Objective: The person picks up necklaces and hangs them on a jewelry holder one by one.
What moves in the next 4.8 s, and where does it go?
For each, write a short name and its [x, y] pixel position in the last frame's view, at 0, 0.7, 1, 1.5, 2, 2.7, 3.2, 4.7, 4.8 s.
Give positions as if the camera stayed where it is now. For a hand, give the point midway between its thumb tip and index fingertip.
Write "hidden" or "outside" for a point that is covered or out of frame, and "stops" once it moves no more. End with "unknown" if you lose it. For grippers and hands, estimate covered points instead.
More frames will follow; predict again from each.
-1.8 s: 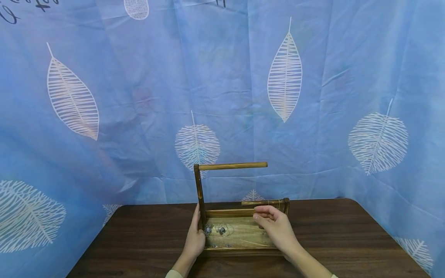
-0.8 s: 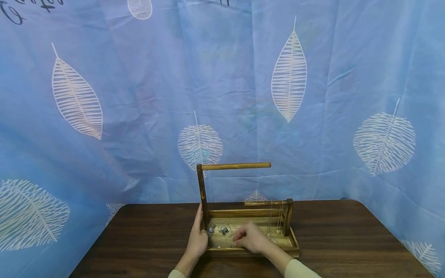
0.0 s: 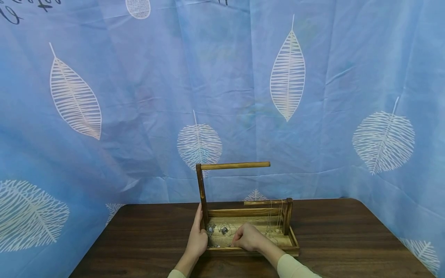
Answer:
thin necklace with dark pendant: [231, 245] [231, 245] [231, 244] [231, 244] [229, 240] [225, 240] [222, 236] [218, 221] [219, 220]
right hand: [238, 247] [241, 248] [241, 246] [238, 243] [234, 234] [227, 220] [221, 213] [217, 190] [218, 189]

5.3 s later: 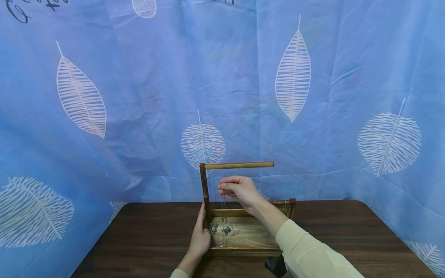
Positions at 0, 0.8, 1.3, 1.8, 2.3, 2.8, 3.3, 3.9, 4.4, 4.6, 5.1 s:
thin necklace with dark pendant: [225, 215] [229, 204] [231, 200] [235, 197] [242, 196] [250, 195] [260, 193] [273, 190] stops
right hand: [225, 183] [230, 174] [233, 169] [239, 167] [245, 166] [253, 165] [266, 163] [278, 158] [281, 156] [282, 155] [278, 154]

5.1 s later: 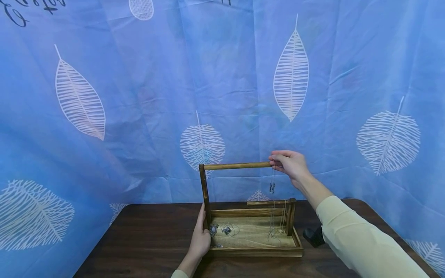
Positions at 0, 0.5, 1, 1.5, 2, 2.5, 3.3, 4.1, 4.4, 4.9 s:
thin necklace with dark pendant: [272, 187] [269, 185] [262, 185] [255, 185] [247, 187] [240, 188] [221, 190] [215, 191] [213, 189] [215, 194]
right hand: [277, 154] [273, 153] [267, 152] [260, 153] [250, 154] [241, 157] [220, 161] [213, 171] [211, 174] [212, 176]

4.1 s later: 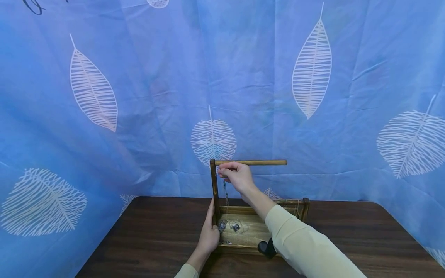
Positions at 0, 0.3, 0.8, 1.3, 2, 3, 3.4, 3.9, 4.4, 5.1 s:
right hand: [225, 168] [222, 171] [224, 173] [224, 208] [226, 236] [226, 241] [227, 242] [226, 241] [227, 242] [223, 240]

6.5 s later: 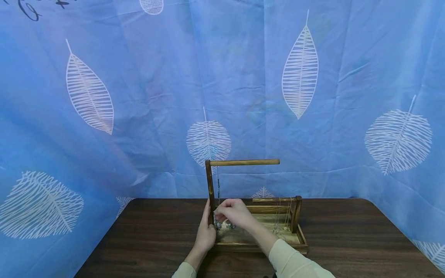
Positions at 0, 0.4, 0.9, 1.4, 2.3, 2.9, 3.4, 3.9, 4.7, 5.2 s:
silver link chain necklace: [218, 229] [217, 222] [217, 215] [218, 207] [221, 195] [225, 189] [240, 186] [255, 185] [276, 186] [284, 185]
right hand: [221, 212] [222, 200] [221, 190] [218, 178] [219, 162] [227, 158] [242, 154] [258, 154] [281, 157] [290, 155]

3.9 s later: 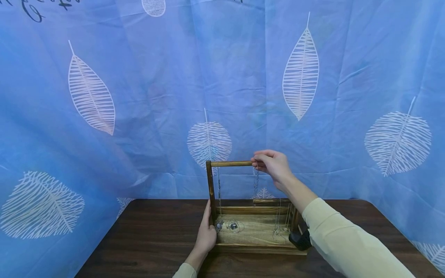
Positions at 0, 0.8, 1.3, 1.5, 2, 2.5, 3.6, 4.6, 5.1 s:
silver link chain necklace: [256, 186] [276, 187] [285, 186] [284, 186] [282, 184] [275, 185] [254, 186] [237, 186] [231, 187]
right hand: [259, 155] [281, 158] [290, 156] [290, 155] [287, 152] [280, 152] [256, 156] [239, 160] [232, 162]

